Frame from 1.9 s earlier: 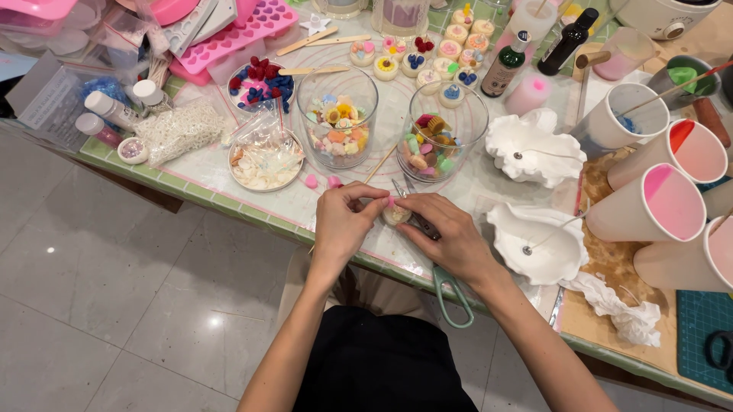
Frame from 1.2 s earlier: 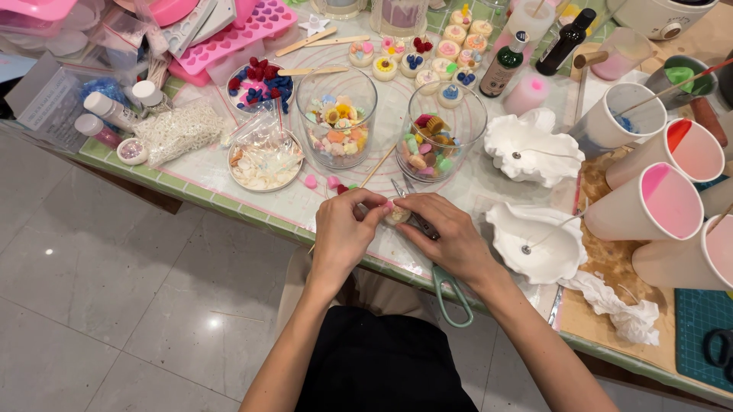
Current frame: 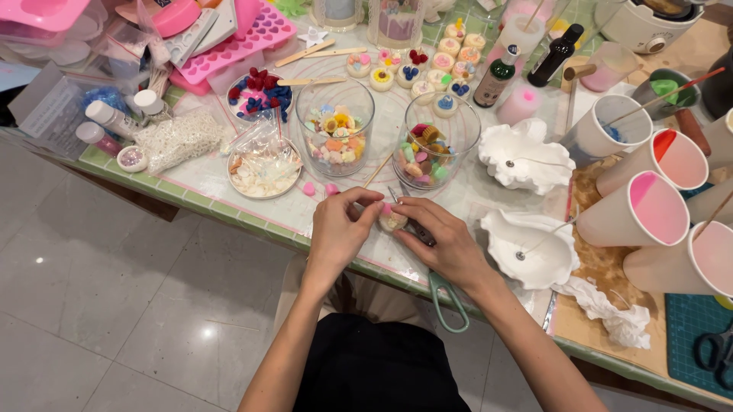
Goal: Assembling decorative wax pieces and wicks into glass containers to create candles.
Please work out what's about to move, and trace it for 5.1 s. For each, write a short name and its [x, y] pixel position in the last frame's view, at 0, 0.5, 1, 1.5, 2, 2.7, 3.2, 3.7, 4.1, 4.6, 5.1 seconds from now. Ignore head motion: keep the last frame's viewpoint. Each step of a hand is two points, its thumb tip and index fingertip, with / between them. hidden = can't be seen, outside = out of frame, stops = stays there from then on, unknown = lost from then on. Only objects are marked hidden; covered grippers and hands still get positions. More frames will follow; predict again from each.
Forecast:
pink wax heart: [386, 208] [385, 208] [385, 208] hidden hidden [357, 198] [357, 198] [357, 198] hidden hidden hidden
small pale green wax piece: hidden hidden hidden hidden hidden hidden hidden hidden [379, 179] [388, 213] [386, 214]
left hand: [379, 205]/[378, 197] [383, 208]/[381, 202] [380, 210]/[379, 203] [371, 156]/[370, 151] [425, 150]/[430, 135] [434, 137]/[441, 125] [419, 168]/[428, 149] [430, 159]/[442, 146] [376, 181]/[377, 177] [381, 219]/[382, 211] [381, 218]/[383, 214]
right hand: [397, 235]/[396, 208] [397, 236]/[398, 209] [399, 234]/[400, 211] [403, 235]/[401, 210] [405, 236]/[402, 215] [405, 235]/[402, 213] [406, 236]/[403, 215] [405, 236]/[402, 213] [403, 239]/[412, 209] [401, 234]/[399, 211] [400, 233]/[400, 216]

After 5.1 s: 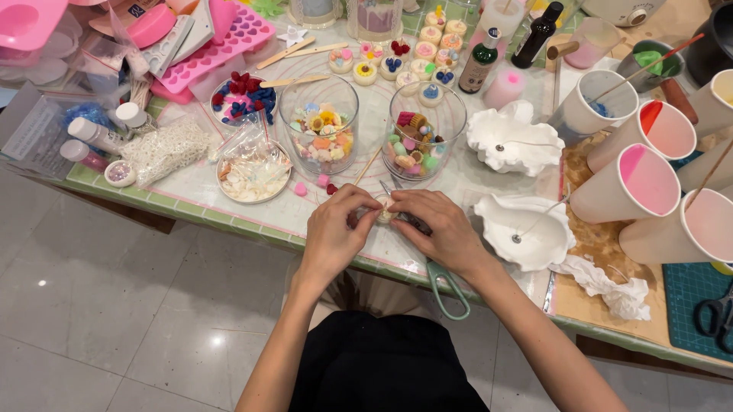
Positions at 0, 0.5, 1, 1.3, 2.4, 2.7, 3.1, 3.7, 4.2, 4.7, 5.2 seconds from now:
small pale green wax piece: [381, 207] [383, 209] [384, 207] [383, 208] [383, 205] [384, 207] [384, 207] [385, 207] [366, 197] [348, 187] [348, 187]
left hand: [377, 212]/[378, 208] [379, 211]/[378, 205] [381, 210]/[380, 204] [380, 209]/[379, 204] [382, 209]/[379, 203] [383, 209]/[379, 202] [383, 208]/[380, 203] [383, 209]/[381, 202] [383, 212]/[382, 204] [329, 113]/[335, 109] [322, 129]/[328, 126]
right hand: [397, 226]/[395, 208] [394, 228]/[391, 204] [394, 228]/[392, 206] [392, 227]/[392, 208] [393, 216]/[390, 196] [391, 215]/[393, 199] [392, 216]/[392, 199] [392, 217]/[392, 200] [393, 214]/[389, 195] [392, 217]/[391, 198] [389, 231]/[376, 202]

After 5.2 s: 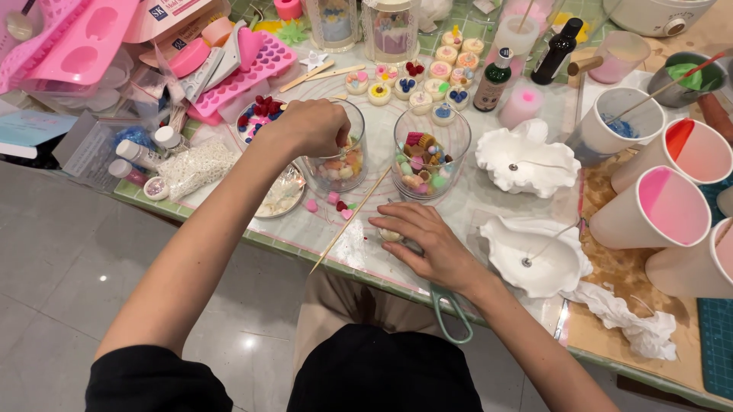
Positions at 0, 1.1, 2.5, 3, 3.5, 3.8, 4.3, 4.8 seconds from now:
left hand: [330, 149]/[336, 146] [330, 150]/[337, 147] [326, 128]/[323, 118] [342, 144]/[353, 142] [342, 145]/[349, 145] [351, 156]/[348, 146] [332, 154]/[321, 146] [352, 130]/[333, 138]

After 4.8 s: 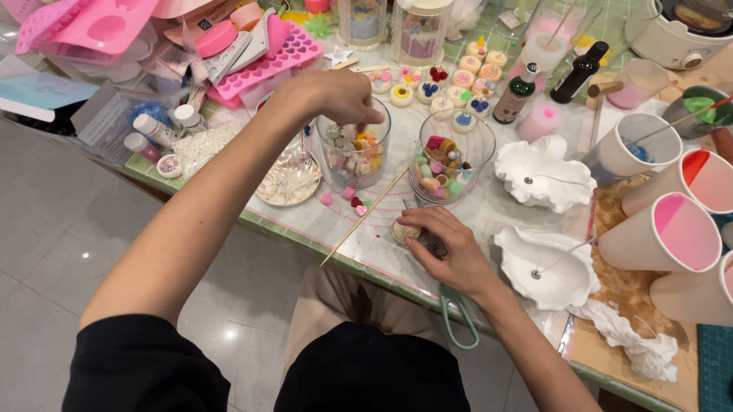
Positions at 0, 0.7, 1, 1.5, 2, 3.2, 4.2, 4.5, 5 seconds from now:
white wax daisy with yellow center: hidden hidden hidden hidden hidden hidden hidden [352, 129] [366, 171]
left hand: [377, 128]/[357, 135] [342, 132]/[349, 120] [343, 138]/[339, 134] [352, 137]/[355, 127] [335, 136]/[333, 125] [355, 136]/[353, 135] [340, 115]/[346, 109] [348, 133]/[343, 127] [342, 177]/[356, 164]

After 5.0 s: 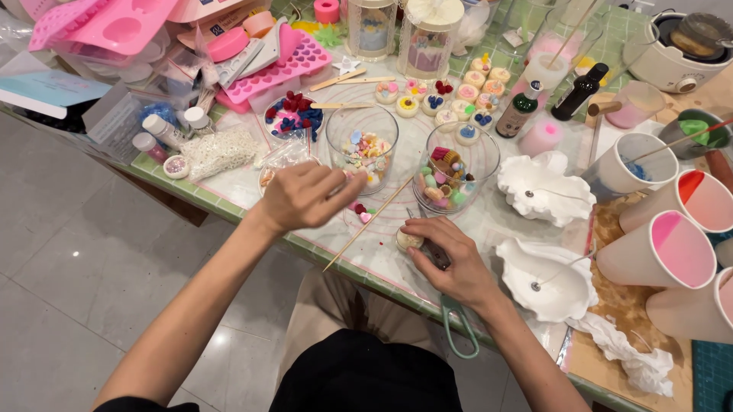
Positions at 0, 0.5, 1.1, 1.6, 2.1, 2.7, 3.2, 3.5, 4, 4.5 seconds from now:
white wax daisy with yellow center: [371, 179] [392, 254] [405, 265] [401, 262] [385, 248] [384, 238] [387, 237] [388, 235] [395, 240] [397, 239]
left hand: [347, 184]/[362, 172] [366, 256]/[385, 248] [391, 272]/[395, 258] [393, 271]/[396, 270] [381, 255]/[383, 254] [377, 240]/[371, 235] [380, 233]/[374, 239] [383, 235]/[378, 239] [389, 236]/[380, 235] [391, 234]/[383, 234]
right hand: [411, 252]/[407, 230] [404, 265]/[403, 237] [404, 281]/[407, 255] [401, 275]/[404, 253] [399, 270]/[406, 238] [407, 244]/[402, 228] [411, 241]/[406, 224] [410, 241]/[406, 224] [403, 245]/[400, 230] [402, 255]/[403, 221]

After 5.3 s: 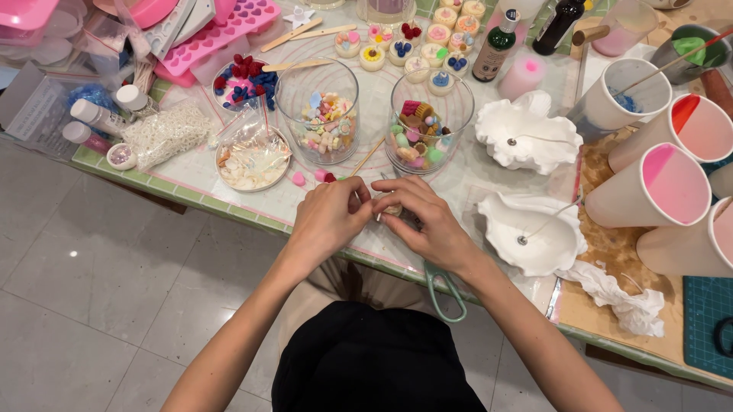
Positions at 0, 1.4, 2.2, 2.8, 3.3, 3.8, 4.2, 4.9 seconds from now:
left hand: [372, 207]/[363, 204] [372, 209]/[373, 197] [372, 206]/[370, 197] [365, 207]/[370, 196] [372, 210]/[373, 196] [373, 209]/[375, 196] [375, 215]/[378, 196] [345, 192]/[343, 185]
right hand: [384, 221]/[381, 208] [393, 210]/[389, 197] [392, 209]/[389, 198] [389, 212]/[388, 199] [391, 233]/[387, 189] [390, 227]/[389, 194] [390, 229]/[389, 197] [388, 233]/[386, 203]

